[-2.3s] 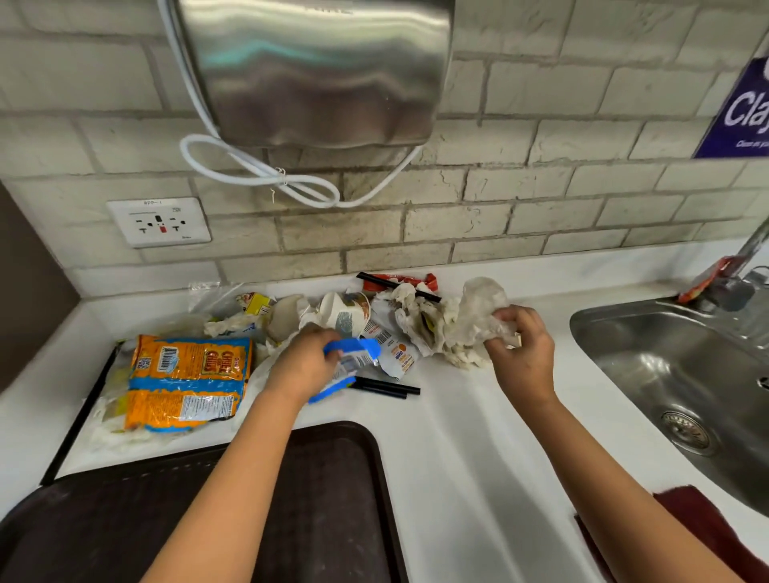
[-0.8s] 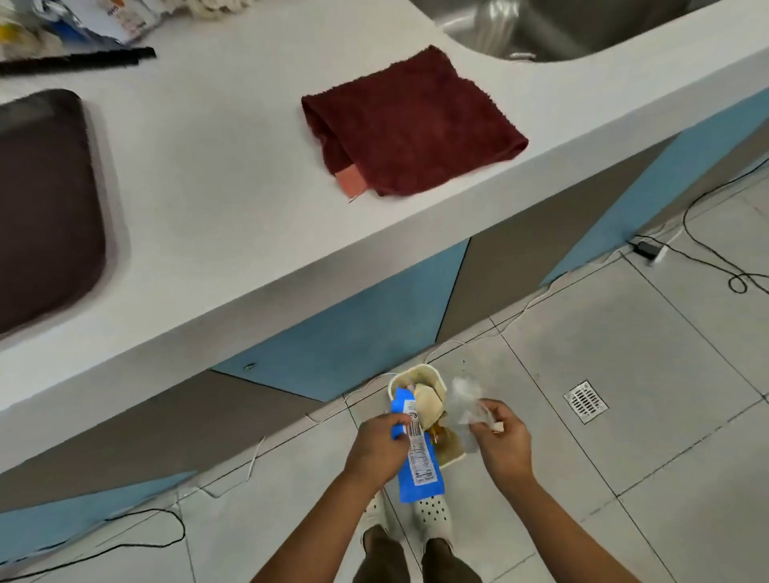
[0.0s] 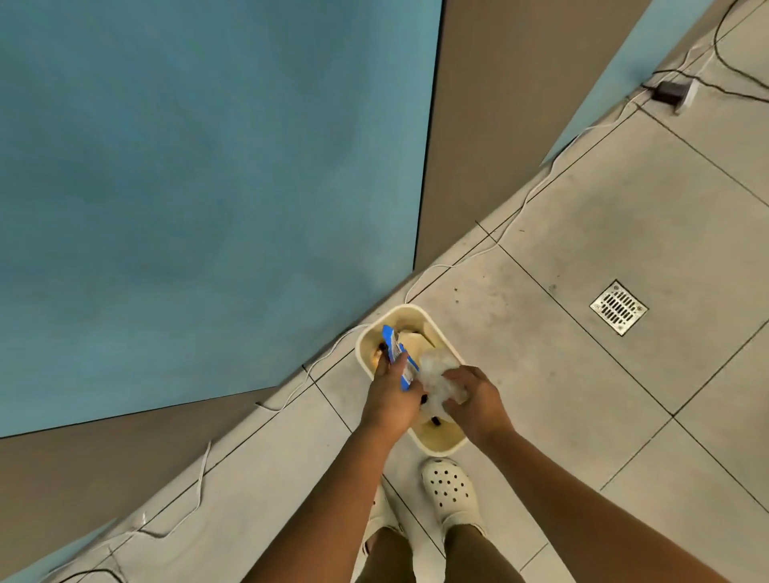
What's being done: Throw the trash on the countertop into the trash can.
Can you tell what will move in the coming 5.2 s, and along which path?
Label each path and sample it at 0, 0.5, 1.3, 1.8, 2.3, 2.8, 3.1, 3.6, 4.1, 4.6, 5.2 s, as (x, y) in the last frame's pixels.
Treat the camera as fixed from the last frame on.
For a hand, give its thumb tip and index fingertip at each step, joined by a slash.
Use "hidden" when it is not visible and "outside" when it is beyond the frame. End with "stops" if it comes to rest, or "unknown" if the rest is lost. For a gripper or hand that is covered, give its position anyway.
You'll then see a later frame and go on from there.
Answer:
blue snack wrapper: (398, 355) (401, 370) stops
crumpled clear plastic: (439, 377) (442, 402) stops
left hand: (416, 380)/(407, 352) (387, 409)/(393, 389) unknown
right hand: (448, 406)/(445, 376) (465, 427)/(444, 406) unknown

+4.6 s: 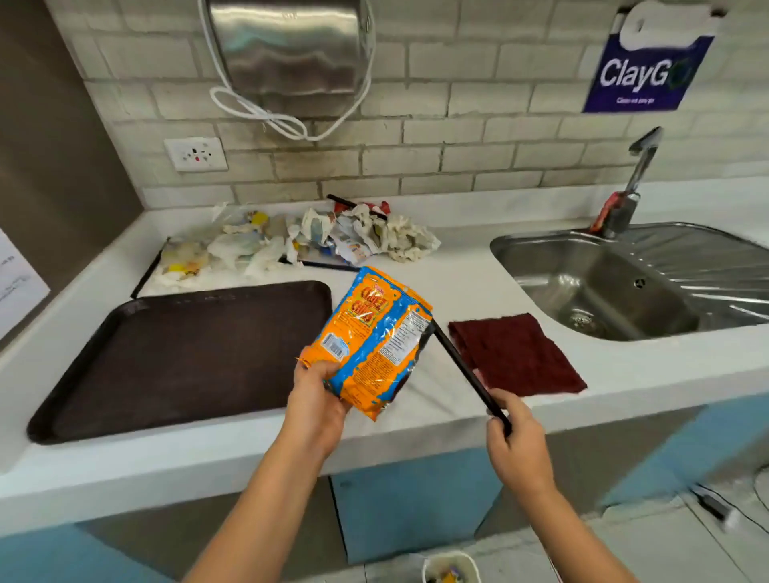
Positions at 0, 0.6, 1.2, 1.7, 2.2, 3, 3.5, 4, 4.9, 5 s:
orange and blue snack bag: (371, 340) (415, 574) outside outside outside outside stops
black straw: (469, 374) outside outside outside hidden hidden hidden hidden hidden hidden
left hand: (339, 368)/(334, 341) outside outside outside outside outside (448, 456)/(459, 443) (340, 358)/(346, 345) (243, 259)/(247, 253) (250, 256)/(254, 247)
right hand: (494, 417)/(484, 392) outside outside outside outside outside (496, 462)/(486, 442) (425, 389)/(412, 384) (362, 284)/(352, 281) (357, 278)/(346, 276)

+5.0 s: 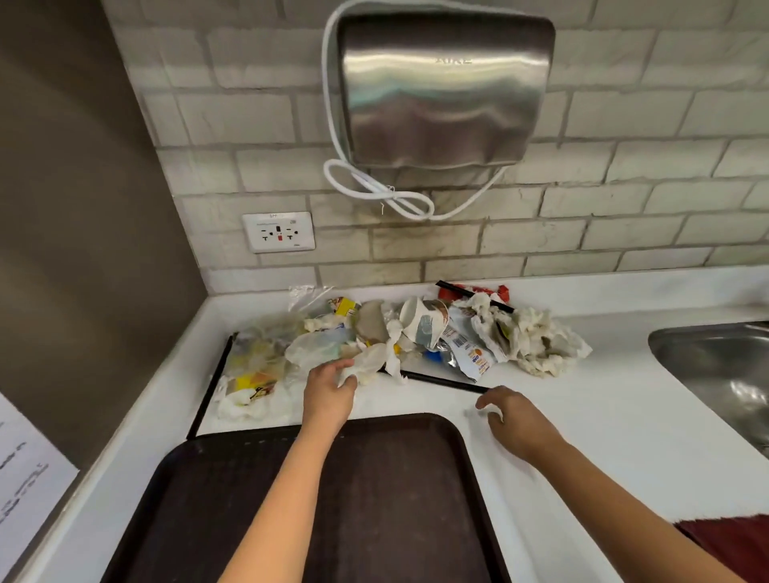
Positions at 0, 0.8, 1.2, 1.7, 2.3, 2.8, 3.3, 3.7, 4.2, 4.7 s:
black straw: (439, 381) (451, 399) (514, 410) (685, 497) outside outside outside outside outside outside
crumpled white tissue: (367, 362) (358, 358) (364, 384) (551, 488) outside outside outside outside outside outside
left hand: (349, 378)/(352, 361) (338, 371)/(346, 358) (358, 360)/(371, 354) (571, 505)/(560, 454) outside outside outside outside outside outside
right hand: (496, 413)/(475, 404) (498, 416)/(483, 406) (568, 445)/(550, 425) outside/(718, 540) outside outside outside outside outside outside

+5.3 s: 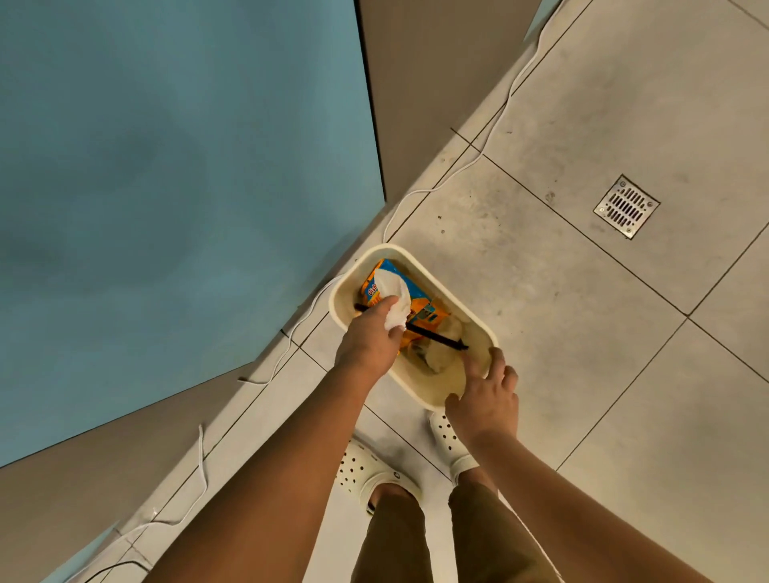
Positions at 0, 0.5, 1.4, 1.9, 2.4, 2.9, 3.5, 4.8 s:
left hand: (399, 322)/(393, 294) (373, 371)/(376, 352) unknown
right hand: (458, 389)/(470, 342) (478, 413)/(479, 367) unknown

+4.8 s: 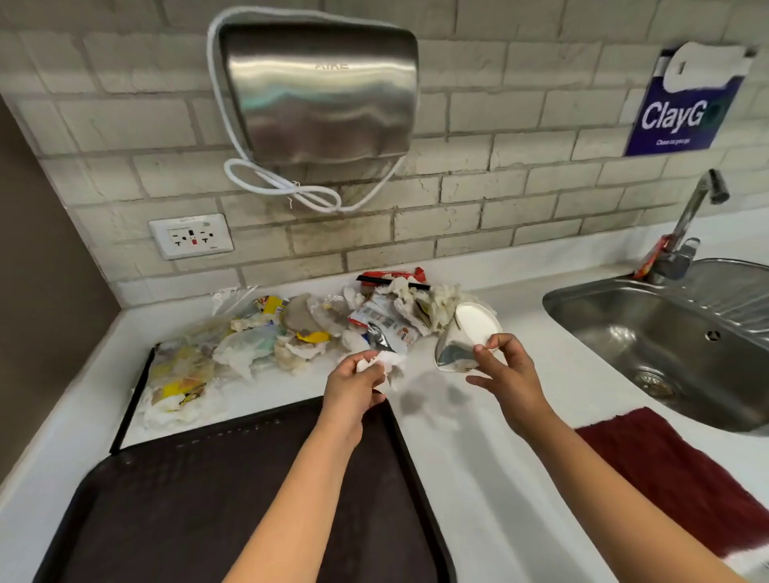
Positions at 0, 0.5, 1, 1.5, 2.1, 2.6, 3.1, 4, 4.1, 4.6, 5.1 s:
small white tissue scrap: (382, 364) (622, 533) outside outside outside outside outside hidden hidden hidden hidden
crushed paper cup: (469, 335) (686, 506) outside outside outside outside outside hidden hidden hidden hidden
left hand: (384, 368)/(385, 358) (585, 528)/(598, 516) outside outside outside outside outside outside outside/(537, 571) (354, 398)/(361, 379) (367, 362)/(376, 339)
right hand: (479, 353)/(494, 359) (713, 537)/(749, 550) outside outside outside outside outside outside outside (476, 436)/(463, 428) (404, 355)/(395, 329)

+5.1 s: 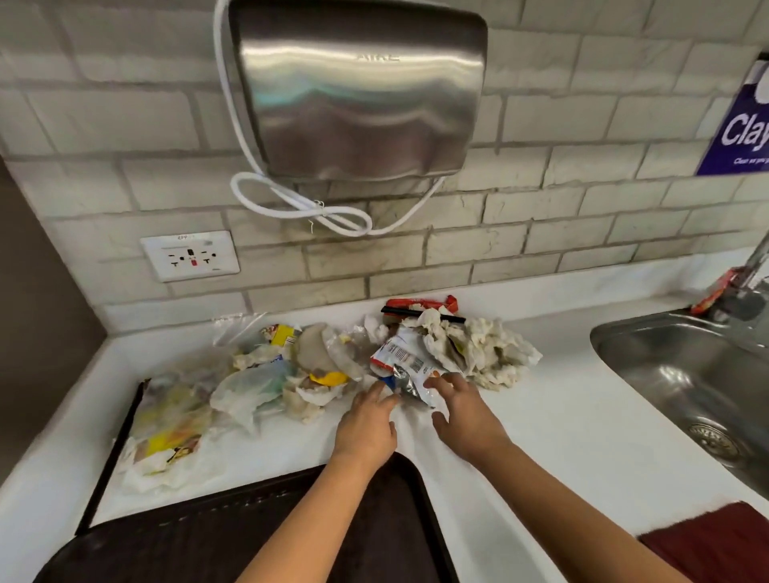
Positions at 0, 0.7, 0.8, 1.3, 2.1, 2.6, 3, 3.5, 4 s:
white tissue wad: (370, 387) (374, 398) (373, 396) (376, 401) (371, 404) (387, 398) (459, 381) (669, 520) outside
Clover chips bag: (410, 361) (412, 348) (420, 347) (423, 343) (398, 297) (474, 315) (620, 348) outside outside
left hand: (390, 414)/(401, 383) (363, 399)/(370, 382) (365, 399)/(371, 382) (371, 409)/(373, 392) (368, 404)/(366, 390) (386, 401)/(380, 385) (466, 397)/(454, 372) outside/(727, 561) outside
right hand: (436, 409)/(424, 375) (426, 377)/(424, 347) (437, 374)/(428, 346) (445, 371)/(429, 346) (428, 305)/(414, 281) (521, 329)/(511, 310) (693, 384)/(696, 368) outside outside

